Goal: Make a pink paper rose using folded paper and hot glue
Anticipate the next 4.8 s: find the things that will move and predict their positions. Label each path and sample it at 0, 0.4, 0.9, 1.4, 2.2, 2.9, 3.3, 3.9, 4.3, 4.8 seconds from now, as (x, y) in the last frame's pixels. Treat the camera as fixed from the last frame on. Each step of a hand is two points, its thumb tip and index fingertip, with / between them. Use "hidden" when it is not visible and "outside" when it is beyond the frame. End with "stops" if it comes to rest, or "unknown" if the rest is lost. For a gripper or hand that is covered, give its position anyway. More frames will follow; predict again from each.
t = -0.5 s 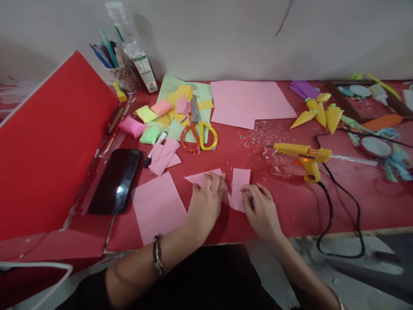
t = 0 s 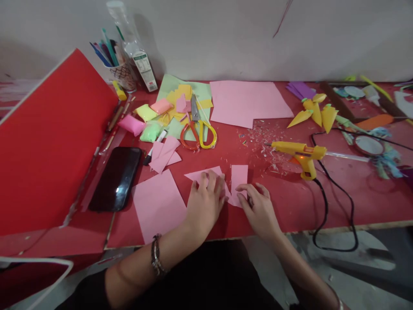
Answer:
folded pink paper triangle: (212, 175) (212, 175) (215, 180) (215, 179) (172, 130) (162, 96) (163, 83) (82, 55) (71, 52) (38, 29)
pink paper strip: (239, 183) (254, 184) (175, 99) (162, 101) (160, 96) stops
orange and yellow scissors: (197, 126) (197, 126) (197, 126) (197, 126) (202, 115) (201, 77) (209, 69) (182, 94) (175, 108) (176, 113)
left hand: (223, 194)/(221, 175) (223, 194)/(222, 174) (219, 183)/(214, 167) (217, 186)/(216, 162) (164, 126)/(155, 138) (154, 91)/(150, 96) (186, 103)/(186, 115) (139, 76)/(140, 88) (134, 71)/(139, 90) (123, 63)/(136, 88)
right hand: (240, 193)/(235, 193) (254, 193)/(248, 192) (197, 115)/(189, 103) (181, 99)/(179, 99) (200, 124)/(205, 131) (184, 106)/(196, 103) (182, 94)/(198, 99) (177, 105)/(187, 126) (171, 121)/(189, 135) (168, 131)/(188, 136)

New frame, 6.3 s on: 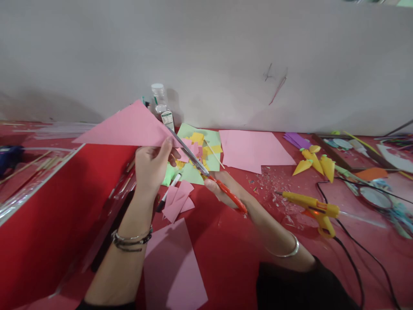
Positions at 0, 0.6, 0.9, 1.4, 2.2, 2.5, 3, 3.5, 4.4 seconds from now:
folded pink paper triangle: (132, 128) (133, 132) (135, 131) (139, 132) (142, 134) (136, 135) (145, 137) (146, 137) (138, 138)
left hand: (171, 139)/(178, 156) (174, 138)/(175, 156) (174, 139)/(175, 158) (178, 141)/(175, 166) (173, 141)/(172, 159) (162, 137)/(164, 153) (172, 139)/(176, 162) (172, 140)/(175, 159) (177, 144)/(177, 157)

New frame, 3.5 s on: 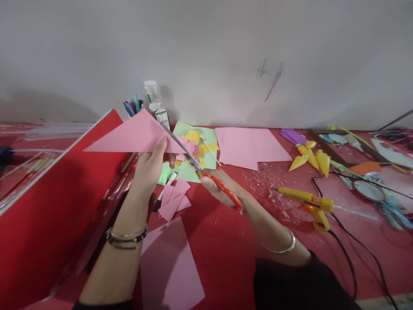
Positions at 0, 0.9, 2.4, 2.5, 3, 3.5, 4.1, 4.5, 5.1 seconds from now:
folded pink paper triangle: (137, 135) (130, 136) (110, 130) (111, 130) (114, 131) (118, 132) (123, 132) (136, 132) (191, 158)
orange and yellow scissors: (203, 171) (205, 167) (207, 170) (207, 170) (208, 170) (208, 170) (208, 160) (209, 160) (215, 182)
left hand: (165, 138)/(169, 157) (170, 142)/(170, 155) (161, 137)/(167, 147) (162, 136)/(168, 146) (163, 139)/(167, 145) (164, 139)/(166, 145) (168, 143)/(169, 152) (178, 147)/(177, 157) (214, 190)/(208, 197)
right hand: (199, 177)/(212, 185) (198, 178)/(212, 180) (199, 185)/(217, 182) (199, 185)/(218, 182) (200, 183)/(219, 183) (200, 183)/(222, 183) (205, 169)/(217, 173) (205, 168)/(212, 169) (208, 158)/(201, 167)

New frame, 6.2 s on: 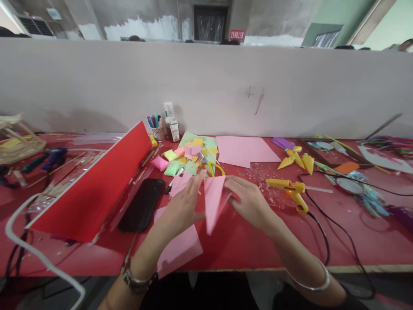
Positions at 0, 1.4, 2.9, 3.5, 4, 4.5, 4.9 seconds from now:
folded pink paper triangle: (214, 198) (215, 219) (214, 220) (213, 220) (212, 219) (216, 221) (216, 221)
left hand: (206, 204)/(207, 176) (204, 226)/(204, 233) (198, 231)/(208, 221) (196, 238)/(210, 217) stops
right hand: (228, 191)/(218, 194) (228, 217)/(230, 230) (228, 215)/(229, 224) (227, 216)/(222, 211) (213, 245)/(206, 234) (248, 241)/(236, 230) (240, 232)/(235, 217)

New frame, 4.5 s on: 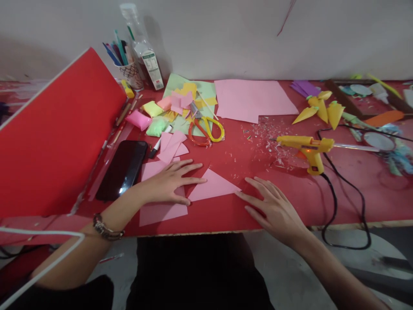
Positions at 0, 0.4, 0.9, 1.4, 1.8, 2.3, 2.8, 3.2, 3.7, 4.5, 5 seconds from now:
folded pink paper triangle: (212, 186) (213, 186) (212, 188) (211, 181) (208, 187) (215, 173) (212, 176) (208, 189) (205, 181) (195, 195) (204, 149)
left hand: (191, 203)/(205, 181) (189, 203)/(205, 181) (208, 205)/(212, 174) (205, 177)/(200, 180) (206, 164)/(202, 168) (174, 164)/(175, 172) (199, 175)/(187, 186) (203, 175)/(193, 190) (191, 172)/(175, 189) (191, 173)/(185, 180) (176, 155)/(183, 142)
right hand: (248, 206)/(235, 194) (240, 197)/(236, 181) (227, 189)/(216, 171) (225, 163)/(213, 160) (212, 163)/(222, 176) (231, 150)/(245, 171) (225, 155)/(226, 165) (211, 171)/(209, 177) (245, 159)/(246, 167) (205, 176)/(218, 185) (227, 144)/(236, 161)

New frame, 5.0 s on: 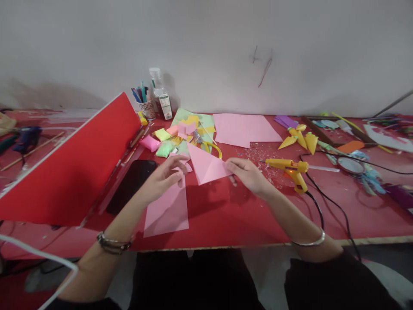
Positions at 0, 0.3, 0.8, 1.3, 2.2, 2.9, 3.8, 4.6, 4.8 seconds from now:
folded pink paper triangle: (206, 167) (199, 168) (206, 175) (209, 171) (205, 166) (208, 166) (211, 171) (206, 177) (208, 175)
left hand: (185, 171)/(190, 161) (202, 169)/(206, 154) (207, 177)/(210, 166) (193, 168)/(190, 173) (204, 173)/(200, 181) (206, 174)/(207, 181) (207, 181)/(205, 187) (208, 179)/(204, 192) (207, 179)/(204, 191)
right hand: (224, 163)/(232, 177) (210, 168)/(216, 180) (214, 176)/(212, 167) (224, 168)/(221, 150) (216, 171)/(216, 168) (211, 174)/(210, 181) (211, 181)/(209, 184) (208, 183)/(206, 187) (209, 180)/(207, 178)

